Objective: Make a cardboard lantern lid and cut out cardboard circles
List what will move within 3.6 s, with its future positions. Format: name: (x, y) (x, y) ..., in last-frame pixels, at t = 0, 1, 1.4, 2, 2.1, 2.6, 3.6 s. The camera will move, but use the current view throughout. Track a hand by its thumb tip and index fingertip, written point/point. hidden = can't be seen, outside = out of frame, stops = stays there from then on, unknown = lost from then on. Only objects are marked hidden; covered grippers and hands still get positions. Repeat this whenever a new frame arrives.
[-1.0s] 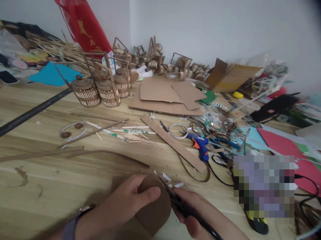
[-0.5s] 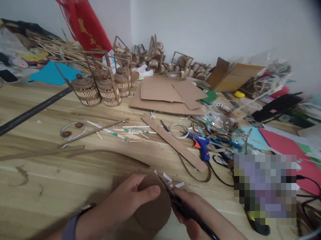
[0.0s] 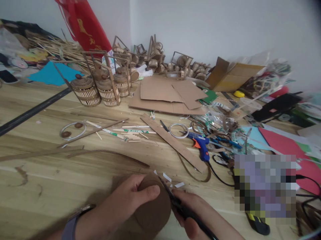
left hand: (162, 188)/(164, 186) (162, 188)/(165, 188) (162, 188)/(165, 186) (163, 189)/(168, 187) (163, 189)/(168, 187) (162, 190)/(167, 187) (162, 191)/(169, 192)
right hand: (190, 229)/(169, 221) (163, 215)/(165, 218) unknown

